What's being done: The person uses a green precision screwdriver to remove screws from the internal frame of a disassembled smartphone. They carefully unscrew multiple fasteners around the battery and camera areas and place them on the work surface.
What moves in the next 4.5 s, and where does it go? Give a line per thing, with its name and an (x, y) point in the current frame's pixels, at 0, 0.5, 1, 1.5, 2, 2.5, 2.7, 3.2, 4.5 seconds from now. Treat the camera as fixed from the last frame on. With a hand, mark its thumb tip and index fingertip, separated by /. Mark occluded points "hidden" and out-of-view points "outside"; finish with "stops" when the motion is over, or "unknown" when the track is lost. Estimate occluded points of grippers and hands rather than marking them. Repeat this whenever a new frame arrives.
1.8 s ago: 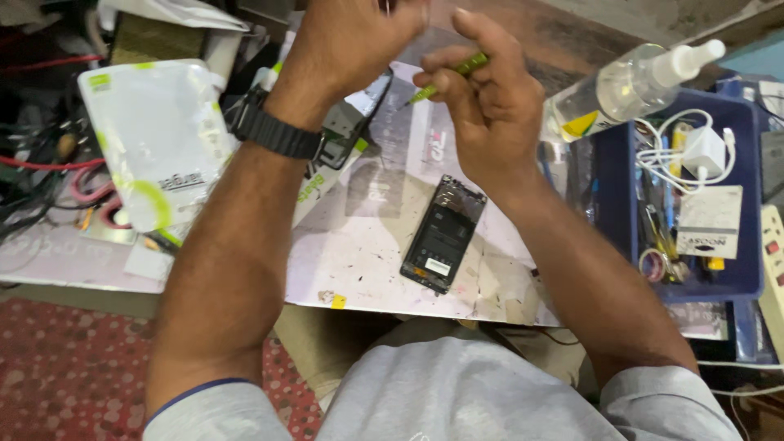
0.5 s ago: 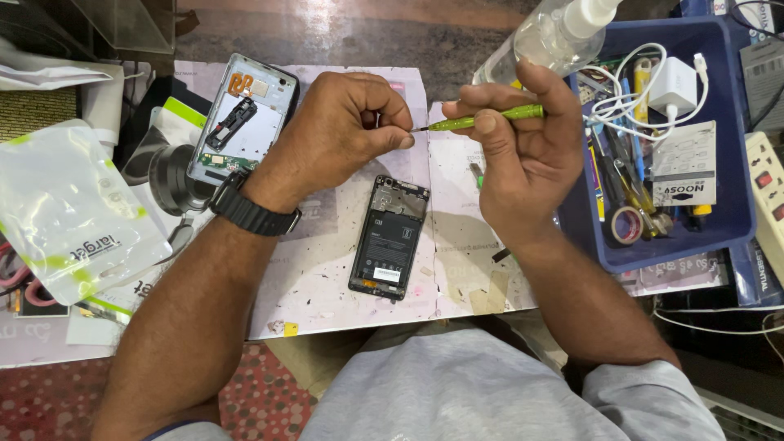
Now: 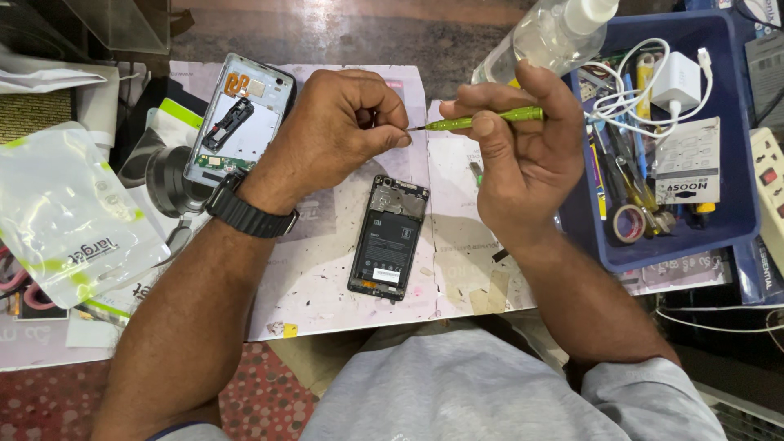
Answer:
green precision screwdriver: (480, 120) (480, 122) (478, 120) (479, 121) (476, 125) (474, 125) (473, 129) (473, 140) (454, 196)
left hand: (407, 140)/(400, 136) (409, 140)/(398, 138) (411, 138)/(399, 138) (398, 126)/(400, 131) (401, 129)/(400, 131) (403, 131)/(399, 136) (401, 132)/(398, 135) (396, 153)/(391, 124) (389, 191)/(384, 163)
right hand: (485, 121)/(526, 70) (484, 121)/(525, 69) (484, 118)/(523, 67) (484, 121)/(526, 76) (481, 126)/(523, 81) (477, 125)/(518, 78) (472, 130)/(514, 86) (469, 139)/(510, 98) (449, 197)/(459, 163)

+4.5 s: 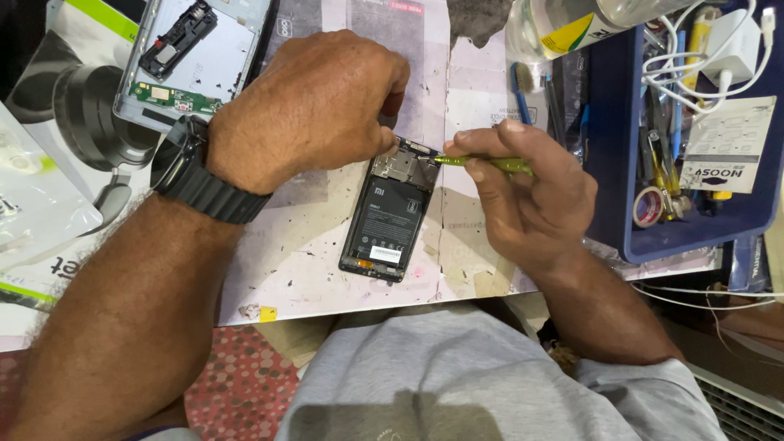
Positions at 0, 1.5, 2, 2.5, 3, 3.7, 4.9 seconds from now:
green precision screwdriver: (485, 163) (469, 159) (464, 162) (464, 164) (454, 160) (462, 159) (445, 161)
right hand: (472, 161)/(508, 122) (456, 165)/(489, 125) (452, 170)/(474, 136) (466, 164)/(477, 124) (446, 172)/(471, 129) (459, 151)/(479, 113) (450, 156)/(461, 125)

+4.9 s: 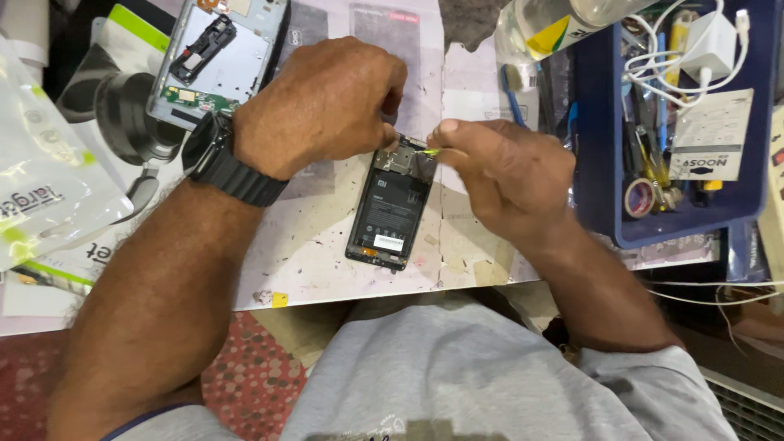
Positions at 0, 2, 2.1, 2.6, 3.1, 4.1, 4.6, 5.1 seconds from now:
green precision screwdriver: (437, 152) (367, 16) (456, 22) (541, 25) (535, 29) (592, 93) (588, 106) (598, 108)
right hand: (443, 149)/(449, 117) (359, 12)/outside (454, 13)/outside (584, 6)/outside (577, 10)/outside (599, 100)/(696, 39) (593, 116)/(692, 54) (607, 121)/(715, 43)

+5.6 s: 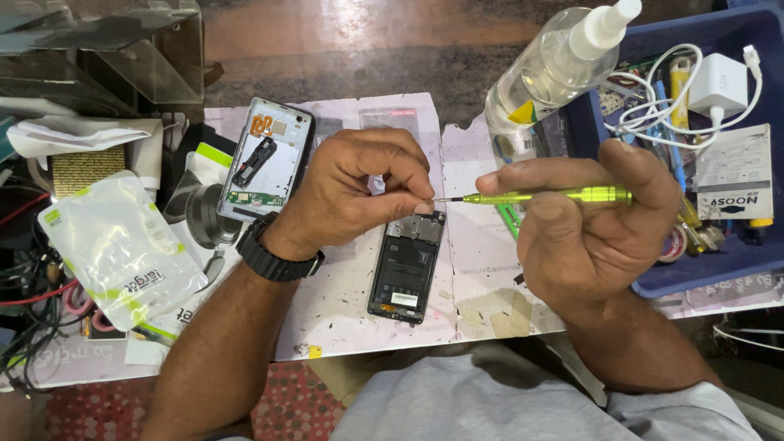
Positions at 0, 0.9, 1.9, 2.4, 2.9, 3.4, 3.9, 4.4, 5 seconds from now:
green precision screwdriver: (537, 197) (517, 212) (453, 233) (435, 232) (425, 235) (423, 235) (422, 235) (403, 238) (392, 231)
left hand: (428, 214)/(425, 199) (423, 195)/(419, 194) (385, 199)/(388, 191) (384, 195)/(387, 190) (388, 192)/(393, 190) (390, 193)/(391, 189) (389, 194)/(390, 188) (385, 194)/(384, 189) (391, 198)/(385, 180)
right hand: (552, 205)/(612, 149) (512, 209)/(570, 168) (457, 227)/(455, 186) (437, 232)/(436, 195) (428, 236)/(422, 201) (427, 234)/(420, 201) (423, 240)/(417, 202) (420, 244)/(398, 216) (406, 229)/(395, 206)

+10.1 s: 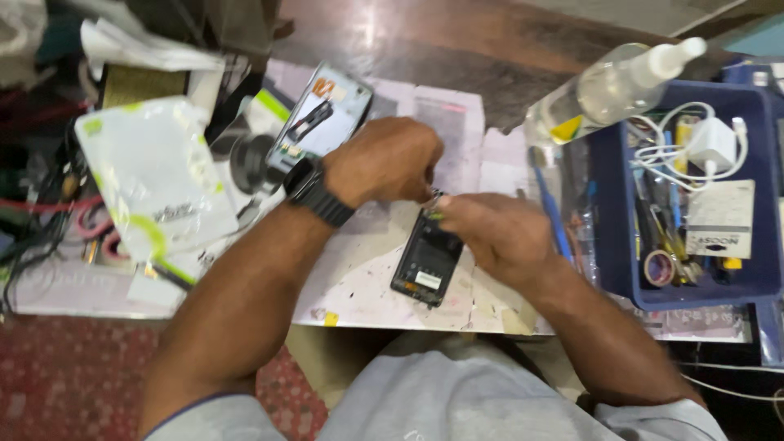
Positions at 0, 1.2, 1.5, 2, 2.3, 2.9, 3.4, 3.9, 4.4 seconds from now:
green precision screwdriver: (436, 216) (347, 132) (410, 147) (495, 165) (496, 167) (524, 170) stops
right hand: (446, 221)/(447, 197) (345, 124)/(338, 86) (412, 140)/(419, 104) (497, 168)/(525, 133) (494, 169)/(523, 132) (527, 173)/(575, 140) (529, 172)/(577, 139) (526, 174)/(572, 141) (529, 176)/(579, 144)

